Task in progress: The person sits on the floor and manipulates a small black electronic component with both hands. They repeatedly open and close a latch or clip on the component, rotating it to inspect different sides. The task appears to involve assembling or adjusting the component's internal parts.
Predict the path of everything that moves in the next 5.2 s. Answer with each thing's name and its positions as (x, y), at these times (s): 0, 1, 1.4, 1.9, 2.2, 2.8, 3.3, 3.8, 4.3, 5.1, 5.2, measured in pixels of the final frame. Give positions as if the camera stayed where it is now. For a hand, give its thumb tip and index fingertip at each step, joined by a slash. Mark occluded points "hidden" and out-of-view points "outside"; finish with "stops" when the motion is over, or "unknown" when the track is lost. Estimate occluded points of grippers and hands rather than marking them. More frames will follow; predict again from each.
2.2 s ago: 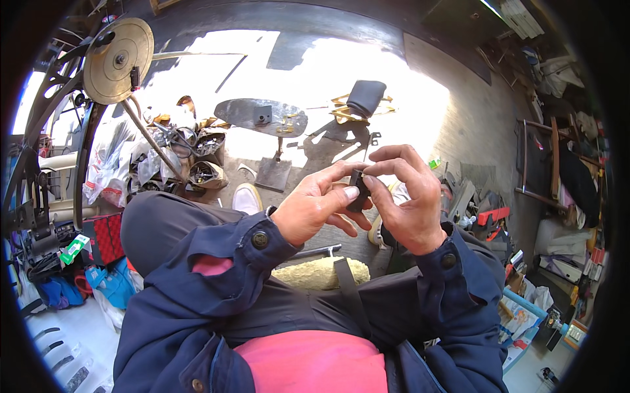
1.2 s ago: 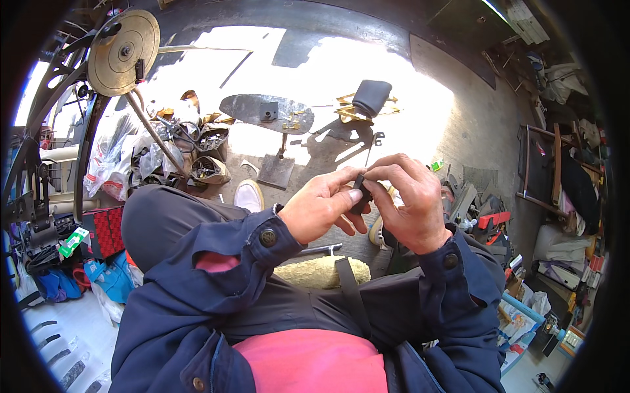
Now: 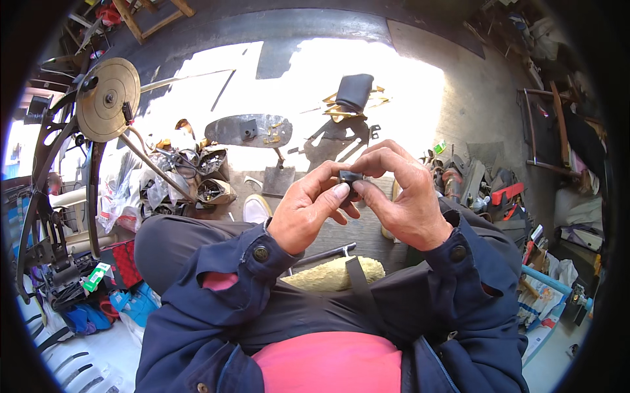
left hand: (345, 188)/(356, 174) (335, 186)/(354, 173) (334, 182)/(353, 173) stops
right hand: (363, 185)/(359, 170) (362, 176)/(357, 172) (362, 174)/(356, 174) (359, 176)/(352, 176) (361, 172)/(352, 174) stops

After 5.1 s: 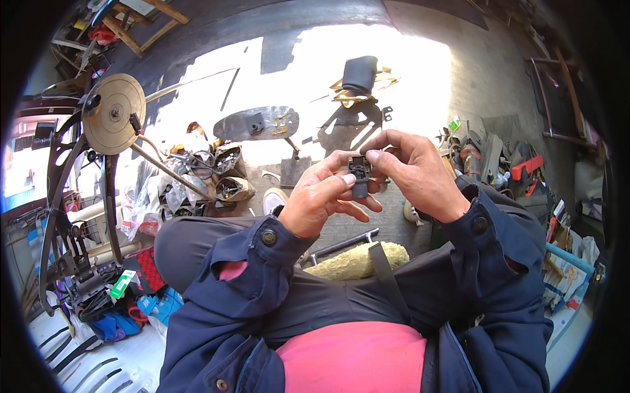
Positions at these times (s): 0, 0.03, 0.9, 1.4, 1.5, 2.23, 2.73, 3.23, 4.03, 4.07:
small black latch component: (359, 177) (359, 176) (343, 176) (319, 183) (315, 184) (328, 175) (333, 182) (351, 174) (358, 175) (358, 175)
tiny metal clip: hidden hidden (343, 147) (297, 127) (293, 128) (311, 133) (324, 137) (360, 153) (359, 159) (359, 159)
left hand: (351, 177)/(366, 157) (351, 176)/(365, 157) (333, 179)/(347, 157) (308, 188)/(324, 163) (304, 189)/(320, 163) (322, 180)/(333, 155) (324, 185)/(339, 162) (344, 177)/(356, 158) (351, 177)/(364, 155) (350, 177)/(363, 155)
right hand: (373, 153)/(365, 156) (373, 152)/(366, 156) (348, 137)/(345, 135) (304, 131)/(298, 120) (302, 132)/(296, 121) (311, 130)/(311, 124) (332, 134)/(334, 129) (365, 152)/(366, 147) (373, 160)/(374, 156) (372, 161)/(373, 157)

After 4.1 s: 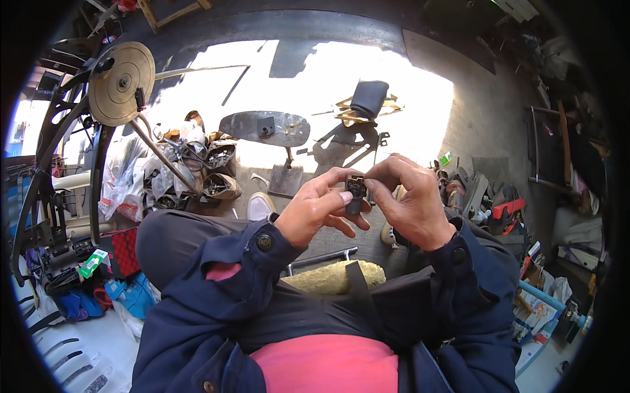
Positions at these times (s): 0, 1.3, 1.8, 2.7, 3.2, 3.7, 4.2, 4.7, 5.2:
right hand: (372, 183)/(374, 180) (370, 185)/(373, 181) (375, 176)/(376, 174) (370, 177)/(366, 172) (375, 172)/(370, 170) (377, 170)/(370, 163) (374, 173)/(367, 159) (370, 178)/(366, 169) (367, 180)/(361, 176)

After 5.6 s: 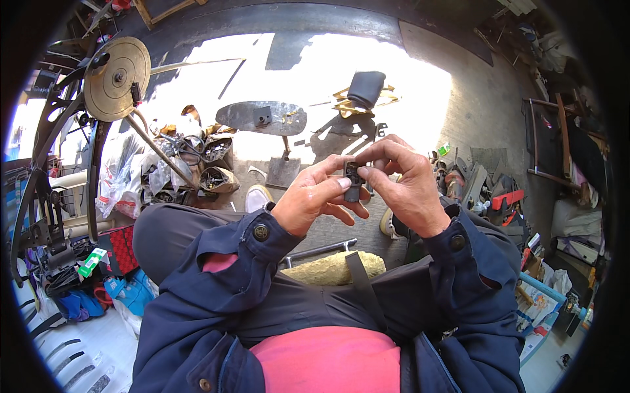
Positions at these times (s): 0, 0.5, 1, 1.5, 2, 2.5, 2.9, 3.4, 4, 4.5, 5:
right hand: (364, 169)/(360, 162) (377, 156)/(365, 152) (365, 167)/(365, 162) (364, 170)/(365, 164) (362, 174)/(363, 165) (363, 173)/(359, 166) (365, 176)/(363, 169) (364, 170)/(367, 164) (381, 159)/(367, 153) (376, 158)/(365, 154) (376, 158)/(371, 150)

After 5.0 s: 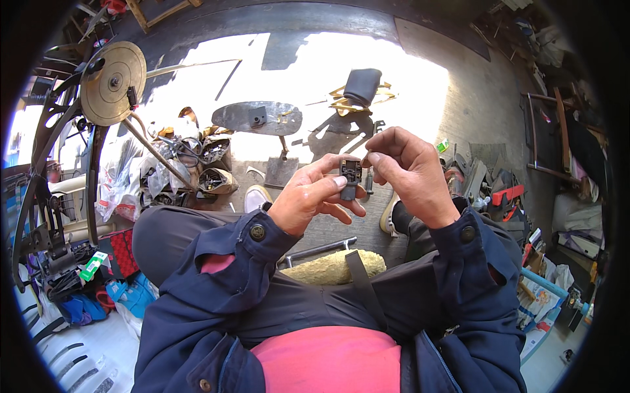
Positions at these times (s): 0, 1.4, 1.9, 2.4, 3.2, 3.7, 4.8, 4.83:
right hand: (373, 156)/(367, 148) (362, 169)/(360, 164) (362, 168)/(359, 163) (367, 161)/(362, 160) (370, 164)/(363, 156) (369, 164)/(363, 158) (370, 160)/(369, 152) (370, 161)/(368, 153)

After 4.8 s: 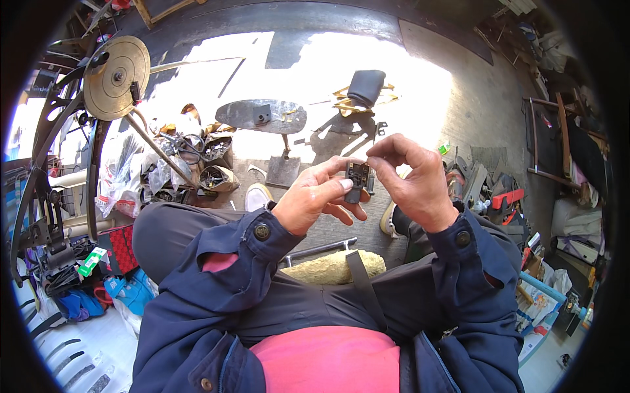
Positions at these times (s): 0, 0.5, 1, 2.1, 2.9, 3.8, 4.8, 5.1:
right hand: (374, 161)/(372, 153) (375, 163)/(370, 154) (369, 166)/(368, 158) (379, 158)/(374, 149) (379, 151)/(376, 147) (367, 177)/(361, 166) (383, 148)/(374, 143) (383, 151)/(375, 139)

